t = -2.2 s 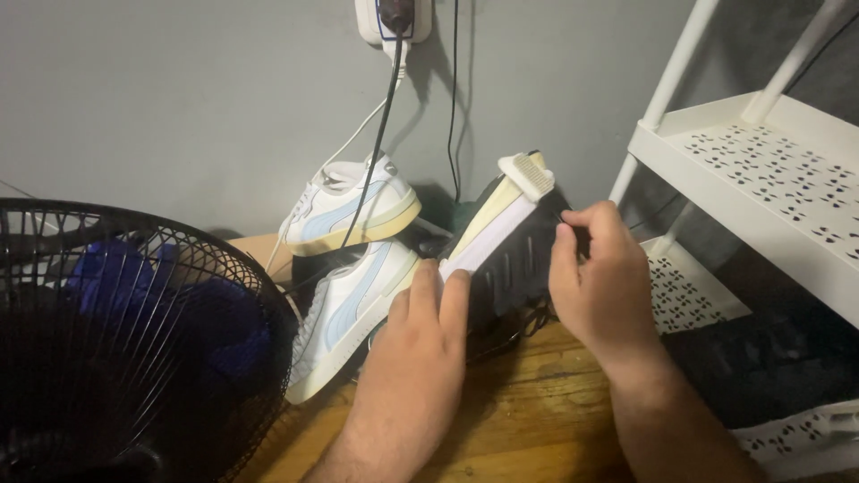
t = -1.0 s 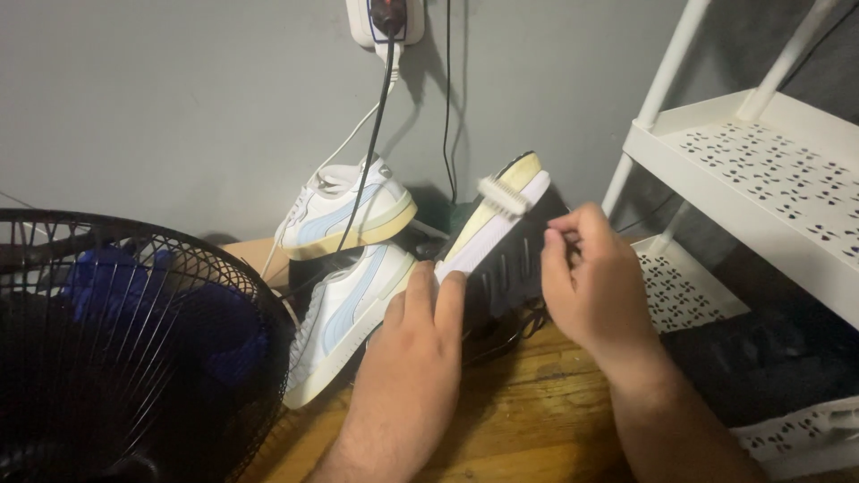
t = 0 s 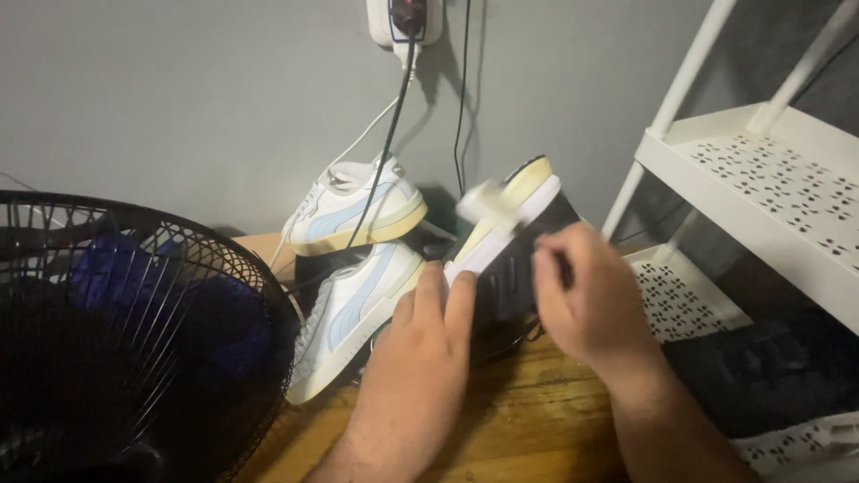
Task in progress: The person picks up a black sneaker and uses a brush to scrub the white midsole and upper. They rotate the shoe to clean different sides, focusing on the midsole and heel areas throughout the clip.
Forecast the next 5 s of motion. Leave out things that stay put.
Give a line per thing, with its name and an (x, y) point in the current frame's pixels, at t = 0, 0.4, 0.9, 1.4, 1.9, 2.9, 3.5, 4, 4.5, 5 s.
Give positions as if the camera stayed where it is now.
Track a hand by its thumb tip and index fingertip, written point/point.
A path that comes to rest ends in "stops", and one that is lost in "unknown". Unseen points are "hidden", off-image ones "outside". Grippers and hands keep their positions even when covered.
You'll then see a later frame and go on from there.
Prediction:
white shoe brush with black handle: (523, 229) (515, 239) (526, 233) (545, 215) (510, 250) (537, 224) (529, 237) (514, 255) (556, 216) (531, 229)
left hand: (438, 334)/(466, 281) (423, 358)/(464, 277) (431, 343)/(460, 281) (434, 342)/(460, 276) (436, 338)/(461, 280) (438, 334)/(464, 279) (435, 341)/(463, 278) (435, 342)/(463, 276) (430, 347)/(464, 280) (436, 340)/(465, 279)
right hand: (544, 254)/(538, 258) (539, 261)/(533, 264) (543, 255)/(536, 254) (556, 240)/(554, 233) (525, 265)/(524, 266) (550, 245)/(548, 241) (549, 256)/(544, 261) (535, 269)/(531, 275) (566, 237)/(567, 235) (546, 252)/(547, 258)

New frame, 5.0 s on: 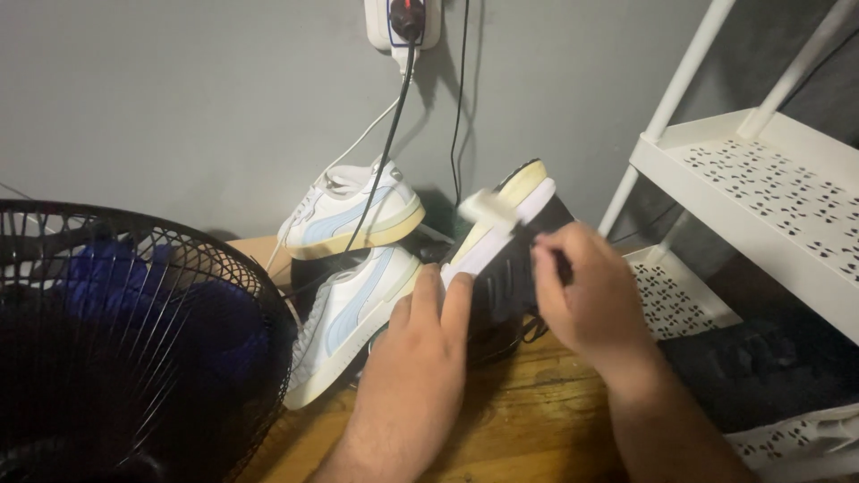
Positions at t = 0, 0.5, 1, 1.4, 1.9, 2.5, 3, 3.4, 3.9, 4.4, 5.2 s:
white shoe brush with black handle: (526, 232) (531, 231) (549, 217) (540, 222) (542, 226) (534, 231) (552, 250) (555, 249) (537, 246) (545, 235) (537, 235)
left hand: (432, 342)/(461, 282) (424, 354)/(462, 280) (433, 342)/(461, 281) (428, 347)/(460, 281) (433, 346)/(461, 280) (432, 341)/(461, 284) (430, 347)/(458, 282) (420, 358)/(458, 281) (413, 350)/(439, 276) stops
right hand: (541, 255)/(542, 260) (547, 254)/(539, 263) (560, 240)/(555, 241) (553, 247)/(548, 252) (556, 241)/(555, 242) (550, 250)/(543, 253) (575, 272)/(572, 250) (568, 268)/(574, 247) (556, 251)/(545, 245) (550, 235)/(557, 219) (540, 242)/(537, 222)

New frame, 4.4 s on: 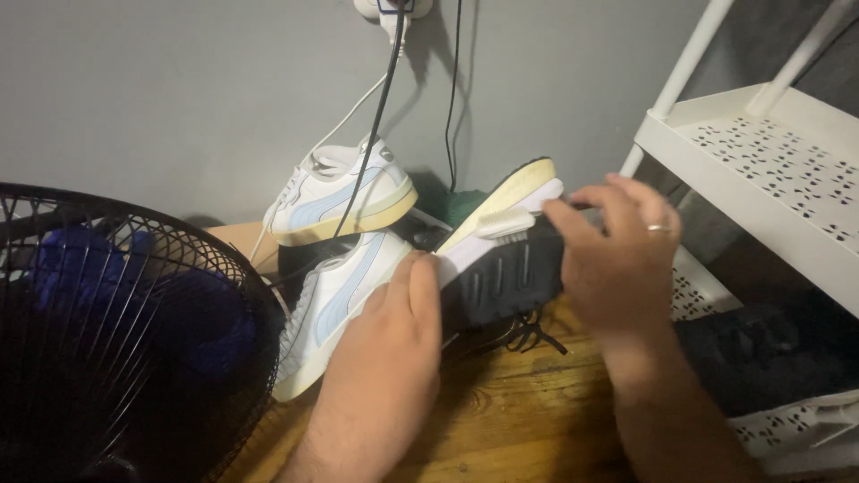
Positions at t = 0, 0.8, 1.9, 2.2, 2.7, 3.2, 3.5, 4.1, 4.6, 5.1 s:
white shoe brush with black handle: (542, 217) (533, 218) (538, 219) (556, 202) (509, 246) (550, 210) (526, 222) (503, 239) (502, 246) (527, 222)
left hand: (401, 340)/(425, 262) (400, 340)/(424, 263) (420, 336)/(442, 259) (409, 340)/(440, 258) (418, 344)/(440, 258) (413, 345)/(439, 257) (415, 335)/(441, 262) (414, 343)/(460, 278) (406, 345)/(454, 277) (407, 346)/(456, 276)
right hand: (548, 217)/(555, 200) (537, 225)/(534, 204) (547, 235)/(544, 224) (562, 222)/(557, 220) (524, 249)/(508, 237) (559, 222)/(555, 215) (535, 247)/(527, 226) (513, 263)/(501, 243) (515, 266)/(504, 254) (540, 243)/(530, 230)

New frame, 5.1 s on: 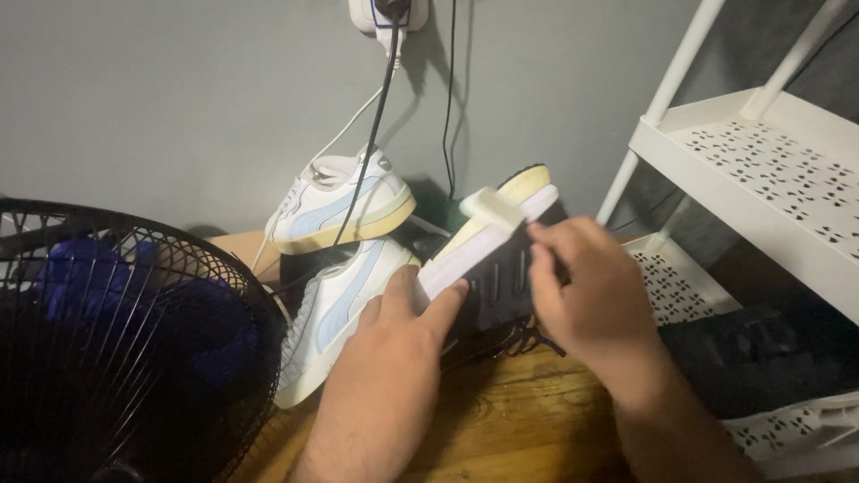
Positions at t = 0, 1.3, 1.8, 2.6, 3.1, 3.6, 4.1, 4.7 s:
white shoe brush with black handle: (528, 229) (558, 205) (519, 239) (571, 199) (547, 209) (568, 197) stops
right hand: (540, 250)/(531, 238) (572, 226)/(567, 224) (534, 257)/(523, 250) (583, 217)/(576, 211) (557, 231)/(556, 226) (576, 216)/(574, 210) (574, 218)/(561, 219) (570, 215)/(561, 214)

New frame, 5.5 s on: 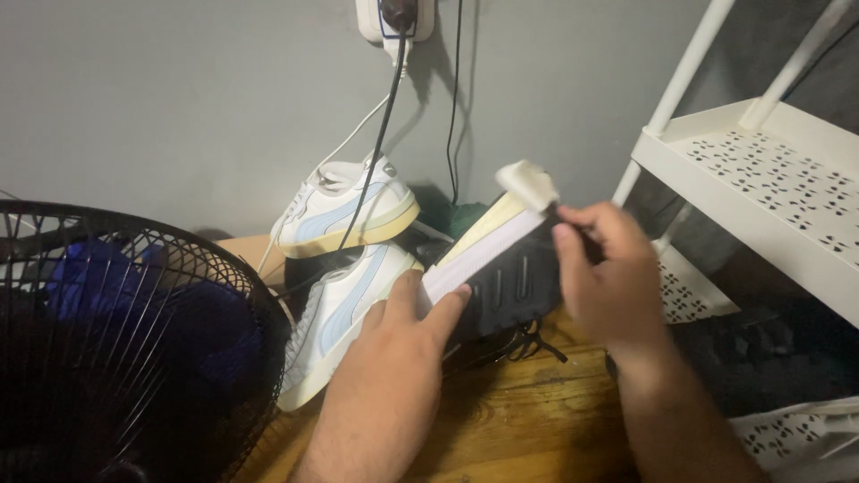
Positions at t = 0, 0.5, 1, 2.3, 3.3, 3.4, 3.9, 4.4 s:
white shoe brush with black handle: (554, 213) (578, 201) (560, 210) (580, 202) (580, 201) (555, 215) (584, 201) (560, 211)
right hand: (563, 235)/(553, 238) (585, 218)/(587, 213) (568, 228)/(563, 232) (586, 219)/(583, 214) (586, 218)/(586, 214) (564, 238)/(563, 233) (590, 218)/(592, 215) (570, 231)/(562, 237)

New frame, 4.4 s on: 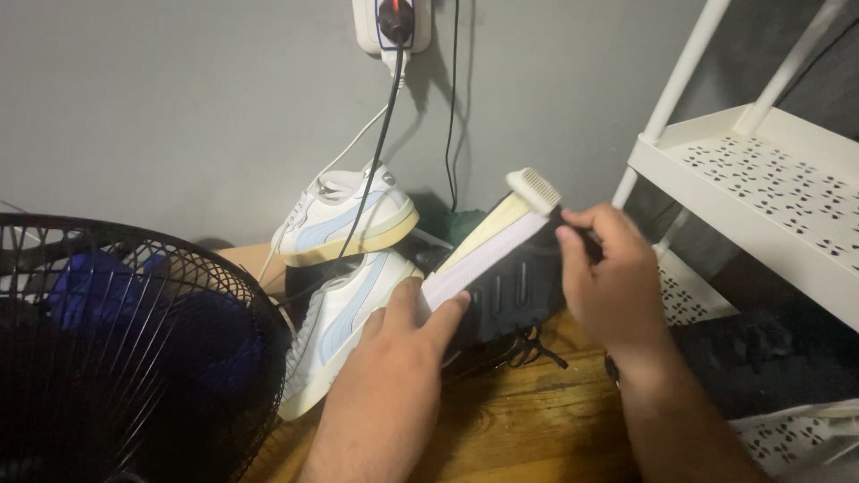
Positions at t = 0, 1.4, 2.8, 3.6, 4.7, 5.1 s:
white shoe brush with black handle: (557, 216) (561, 214) (578, 223) (530, 242) (568, 213) (581, 207)
right hand: (567, 235)/(559, 242) (571, 231)/(566, 228) (585, 244)/(586, 230) (547, 246)/(529, 231) (583, 216)/(572, 205) (589, 223)/(583, 209)

